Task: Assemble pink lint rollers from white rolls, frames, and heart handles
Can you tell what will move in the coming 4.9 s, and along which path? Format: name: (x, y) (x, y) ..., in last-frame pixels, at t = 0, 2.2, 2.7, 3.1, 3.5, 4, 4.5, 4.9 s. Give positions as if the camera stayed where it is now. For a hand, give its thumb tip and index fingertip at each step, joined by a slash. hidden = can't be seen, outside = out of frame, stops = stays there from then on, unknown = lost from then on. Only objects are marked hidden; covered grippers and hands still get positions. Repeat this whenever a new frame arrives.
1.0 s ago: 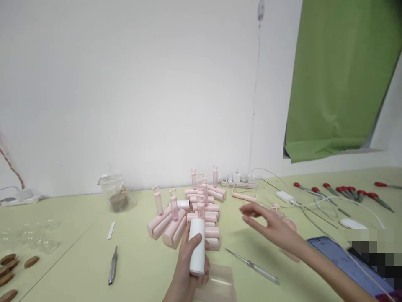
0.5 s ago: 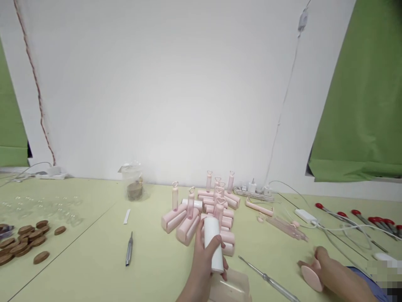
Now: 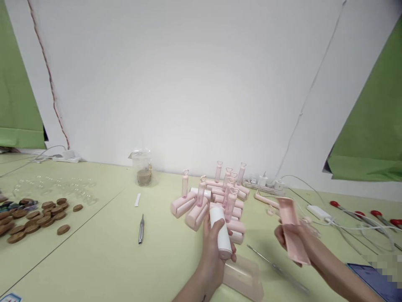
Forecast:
white lint roll: (220, 230) (228, 281) (235, 251) (220, 270) (220, 273) (230, 284) (233, 281) (234, 281)
pink roller frame: (293, 231) outside (256, 248) (224, 256) (224, 261) (234, 268) stops
translucent roller cover: (243, 278) (243, 278) (237, 281) (235, 287) (229, 286) (234, 291) stops
translucent pink handle: (293, 221) (293, 221) (293, 221) (293, 221) (293, 221) (287, 216) (297, 227) (251, 248)
left hand: (220, 219)/(214, 212) outside/(253, 261) (223, 278)/(213, 227) (220, 287)/(215, 247) (219, 283)/(216, 249) (216, 290)/(214, 254) (219, 289)/(215, 255) (221, 290)/(216, 255)
right hand: (281, 224)/(279, 237) (269, 279)/(255, 276) (248, 242)/(238, 220) (231, 265)/(216, 248) (224, 271)/(210, 246) (288, 215)/(284, 216) (288, 225)/(289, 224) (257, 240)/(247, 225)

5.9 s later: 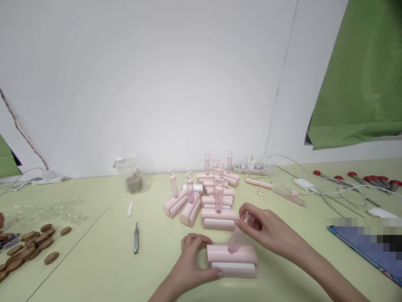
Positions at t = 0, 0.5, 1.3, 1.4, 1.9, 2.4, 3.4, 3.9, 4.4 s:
white lint roll: (234, 268) (234, 273) (231, 271) (232, 271) (239, 273) (238, 273) (233, 275) (261, 208) (250, 205)
pink roller frame: (232, 254) (227, 262) (229, 259) (229, 259) (240, 261) (240, 263) (230, 264) (265, 201) (252, 198)
translucent roller cover: (234, 273) (237, 278) (232, 277) (233, 277) (240, 278) (238, 279) (234, 280) (259, 212) (248, 209)
translucent pink handle: (239, 234) (233, 242) (229, 242) (229, 242) (229, 237) (231, 240) (224, 240) (264, 188) (253, 184)
pink heart cap: (260, 193) (260, 193) (251, 197) (249, 198) (239, 202) (232, 221) (224, 218) (269, 175) hidden
left hand: (220, 279)/(212, 247) outside/(208, 267) (213, 266)/(208, 240) (212, 245)/(203, 219) (248, 231)/(235, 239) (241, 242)/(235, 241) (225, 246)/(233, 234) (193, 213)/(194, 216) (215, 233)/(212, 237)
right hand: (238, 222)/(243, 226) (234, 222)/(239, 225) (257, 185)/(259, 182) (256, 188)/(260, 186) (236, 204)/(234, 209) (230, 225)/(239, 233) (251, 284)/(228, 226) (270, 212)/(268, 198) (237, 170)/(234, 161)

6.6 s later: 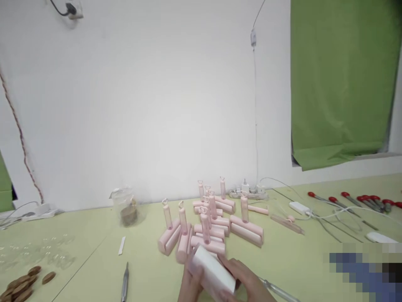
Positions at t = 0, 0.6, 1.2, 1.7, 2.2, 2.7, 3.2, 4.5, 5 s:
white lint roll: (215, 270) (233, 291) outside (250, 301) (253, 293) (239, 283) (226, 273) (244, 285) (249, 278)
translucent roller cover: (205, 277) (225, 290) (208, 275) outside outside stops
pink round end plug: hidden hidden (222, 297) (233, 300) (223, 249) (233, 266) (204, 244) hidden hidden
pink round end plug: hidden hidden outside outside outside outside outside outside (255, 291)
left hand: (195, 261)/(200, 253) (234, 255)/(214, 246) (209, 244)/(201, 243) outside/(197, 284) (222, 252)/(222, 242) (226, 264)/(237, 261) (207, 259)/(209, 243) unknown
right hand: (223, 294)/(216, 255) (234, 260)/(216, 284) (230, 275)/(224, 292) (251, 292)/(230, 297) (247, 274)/(223, 282) unknown

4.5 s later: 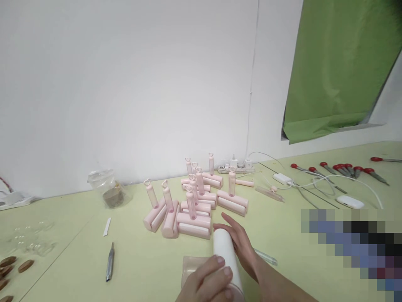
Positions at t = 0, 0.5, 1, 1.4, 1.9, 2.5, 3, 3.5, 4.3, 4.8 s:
white lint roll: (226, 259) (232, 251) (226, 252) (187, 240) (181, 237) (186, 238) (196, 244) (202, 251) outside outside
pink round end plug: (234, 294) (236, 261) (226, 281) (186, 268) (181, 258) (190, 259) (205, 269) hidden hidden hidden
pink roller frame: (244, 183) (244, 183) (244, 183) (244, 183) (238, 181) (260, 186) (214, 239) (209, 228) outside outside
right hand: outside/(223, 218) (237, 265)/(222, 221) (223, 284)/(220, 221) (244, 188)/(250, 171) (238, 178)/(238, 176) (254, 181)/(246, 185) (214, 227)/(205, 235) (215, 236)/(209, 242) outside unknown

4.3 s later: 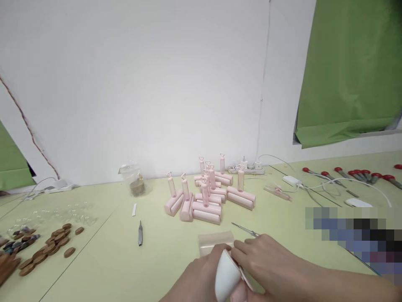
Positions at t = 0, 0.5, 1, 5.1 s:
white lint roll: (225, 277) (223, 270) (220, 264) (217, 252)
translucent roller cover: (215, 243) (215, 243) (215, 243) (218, 258)
pink roller frame: (242, 279) (238, 268) (234, 257) (216, 241)

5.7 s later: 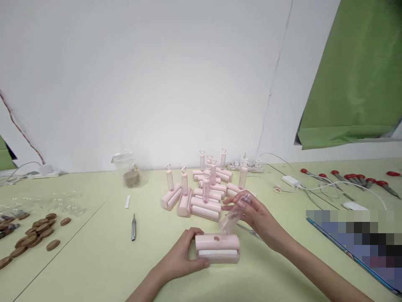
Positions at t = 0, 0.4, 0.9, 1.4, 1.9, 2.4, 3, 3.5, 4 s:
pink roller frame: (217, 242) (217, 242) (219, 241) (217, 245) (217, 240) (231, 240) (226, 243) stops
translucent pink handle: (234, 214) (225, 219) (220, 232) (217, 229) (215, 225) (218, 225) (220, 224) stops
pink heart cap: (278, 190) (278, 190) (278, 190) (278, 190) hidden hidden (223, 208) (221, 202) (221, 203)
left hand: (205, 264)/(204, 236) (206, 264)/(205, 235) (205, 262)/(204, 234) (206, 264)/(203, 232) (205, 250)/(198, 208) (232, 210)/(221, 219) (237, 213)/(224, 227) (233, 223)/(225, 227) (230, 226)/(226, 228)
right hand: (237, 200)/(233, 204) (227, 225)/(217, 215) (223, 237)/(227, 236) (214, 246)/(209, 238) (268, 193)/(263, 187) (270, 195)/(268, 196) (234, 197)/(225, 201) (212, 204)/(208, 212) (212, 203)/(210, 219)

